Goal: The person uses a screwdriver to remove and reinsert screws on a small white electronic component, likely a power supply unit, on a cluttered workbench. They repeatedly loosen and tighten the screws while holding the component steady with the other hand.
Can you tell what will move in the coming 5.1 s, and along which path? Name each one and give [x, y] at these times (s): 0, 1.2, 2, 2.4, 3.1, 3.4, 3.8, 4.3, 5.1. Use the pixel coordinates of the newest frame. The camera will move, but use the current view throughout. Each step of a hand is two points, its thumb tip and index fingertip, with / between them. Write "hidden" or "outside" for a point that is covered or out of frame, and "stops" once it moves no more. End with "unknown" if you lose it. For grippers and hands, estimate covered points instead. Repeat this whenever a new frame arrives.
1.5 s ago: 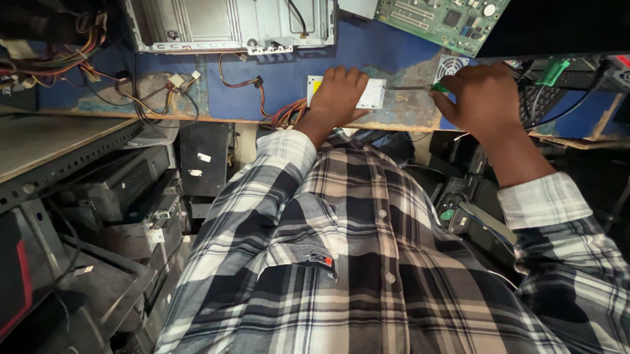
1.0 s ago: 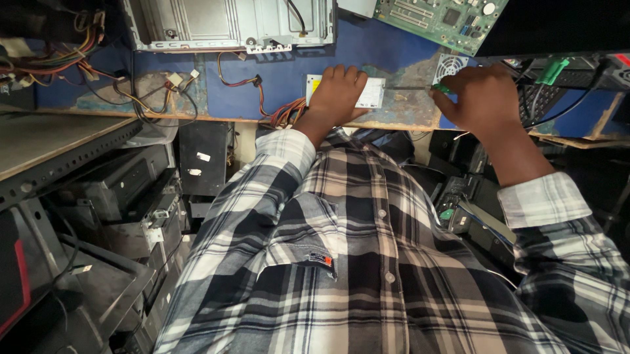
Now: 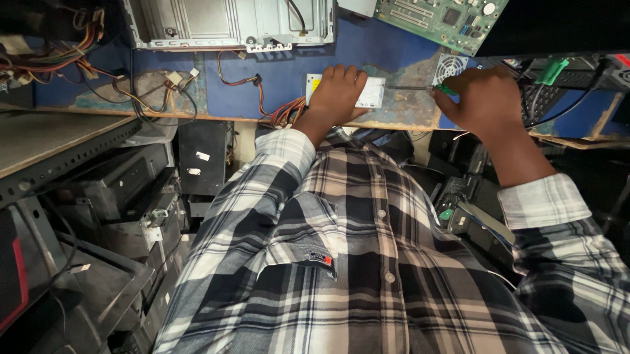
green-handled screwdriver: [429, 88] [430, 91] [429, 92] [429, 91] [430, 97] [429, 96] [428, 95] [420, 99] [427, 101]
right hand: [436, 94]/[448, 89] [434, 94]/[443, 94] [436, 91]/[446, 92] [438, 91]/[447, 91] [436, 98]/[448, 98] [436, 98]/[447, 98] [434, 96]/[446, 96] [425, 108]/[437, 92] [433, 110]/[446, 98]

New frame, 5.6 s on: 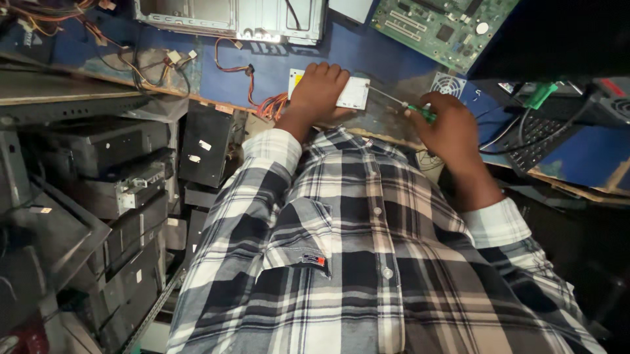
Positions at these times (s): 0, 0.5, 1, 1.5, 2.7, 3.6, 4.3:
green-handled screwdriver: [405, 104] [408, 109] [403, 112] [399, 120] [391, 85] [403, 87] [378, 74]
left hand: [352, 112]/[343, 77] [354, 112]/[345, 78] [352, 114]/[367, 82] [351, 112]/[366, 84] [349, 114]/[352, 74] [359, 114]/[367, 81] [354, 113]/[362, 81]
right hand: [408, 113]/[421, 102] [413, 120]/[422, 110] [408, 121]/[420, 112] [402, 130]/[416, 124] [373, 86]/[377, 86] [375, 95]/[380, 97] [363, 86]/[372, 87]

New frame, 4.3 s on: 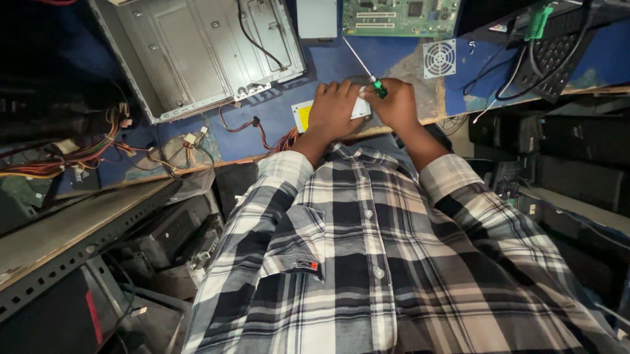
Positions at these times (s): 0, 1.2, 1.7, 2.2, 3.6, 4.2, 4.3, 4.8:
green-handled screwdriver: [370, 76] [365, 87] [367, 81] [376, 78] [376, 79] [406, 108] [409, 111] [405, 114]
right hand: [361, 92]/[370, 89] [375, 97]/[374, 84] [363, 95]/[374, 90] [360, 93]/[366, 93] [361, 93]/[363, 93] [408, 119]/[413, 106] [413, 121]/[417, 108] [407, 123]/[412, 111]

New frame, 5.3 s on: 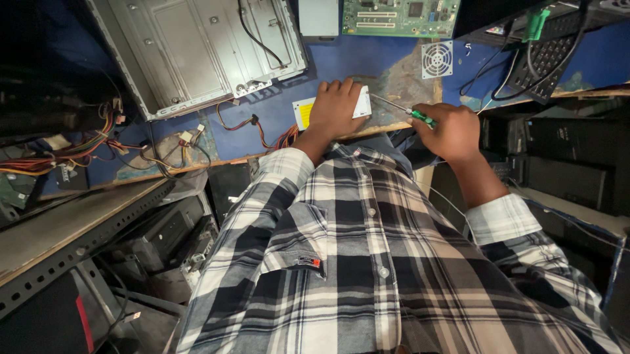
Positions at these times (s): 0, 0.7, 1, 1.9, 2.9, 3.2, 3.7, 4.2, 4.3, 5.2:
green-handled screwdriver: [408, 111] [405, 106] [405, 98] [393, 91] [385, 95] [390, 90] [384, 89] [387, 94] [388, 92] [384, 86]
right hand: [411, 120]/[416, 108] [412, 118]/[414, 106] [409, 107]/[419, 99] [402, 95]/[399, 76] [388, 105]/[402, 98] [400, 94]/[402, 75] [384, 94]/[402, 80] [388, 104]/[403, 99] [387, 101]/[406, 97] [384, 90]/[410, 89]

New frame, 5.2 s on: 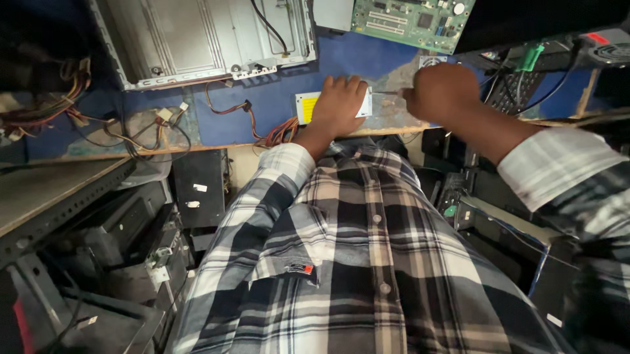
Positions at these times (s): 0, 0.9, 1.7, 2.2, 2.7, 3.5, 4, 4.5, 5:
green-handled screwdriver: [403, 92] [400, 92] [402, 95] [399, 93] [399, 94] [399, 106] [399, 87] [433, 121] [439, 109]
white power supply unit with wires: [334, 105] [333, 107] [334, 106] [334, 106] [334, 106] [333, 105] [333, 106] [335, 105] [346, 99]
left hand: [361, 118]/[361, 88] [361, 117]/[360, 85] [361, 117]/[360, 85] [360, 119]/[360, 85] [360, 119]/[359, 87] [360, 116]/[359, 84] [360, 120]/[358, 87] [355, 118]/[356, 82] [376, 110]/[361, 77]
right hand: [403, 97]/[426, 99] [393, 89]/[419, 98] [405, 104]/[418, 99] [393, 95]/[420, 103] [412, 105]/[417, 96] [394, 100]/[397, 125] [404, 96]/[419, 89] [439, 126]/[439, 127] [442, 115]/[443, 115]

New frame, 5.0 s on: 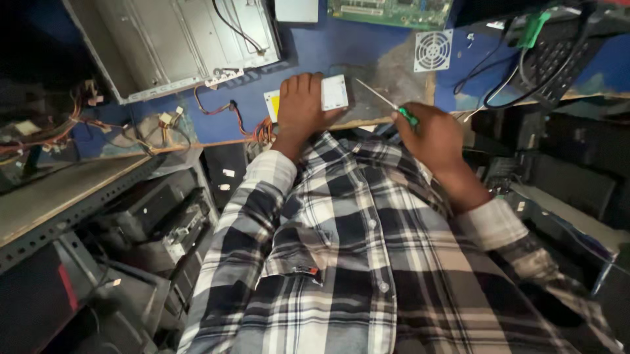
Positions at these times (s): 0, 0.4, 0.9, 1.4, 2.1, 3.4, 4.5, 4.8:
green-handled screwdriver: [395, 107] [382, 100] [379, 100] [363, 90] [357, 89] [351, 99] [323, 91] [324, 89]
left hand: [342, 106]/[320, 73] [341, 107]/[320, 78] [340, 109]/[320, 82] [338, 108]/[317, 84] [327, 112]/[307, 82] [328, 113]/[309, 83] [297, 117]/[296, 83] [271, 132]/[247, 87]
right hand: [395, 115]/[402, 113] [383, 109]/[394, 106] [379, 109]/[394, 107] [373, 95]/[376, 93] [356, 93]/[367, 83] [351, 109]/[355, 98] [321, 119]/[332, 96] [326, 119]/[339, 98]

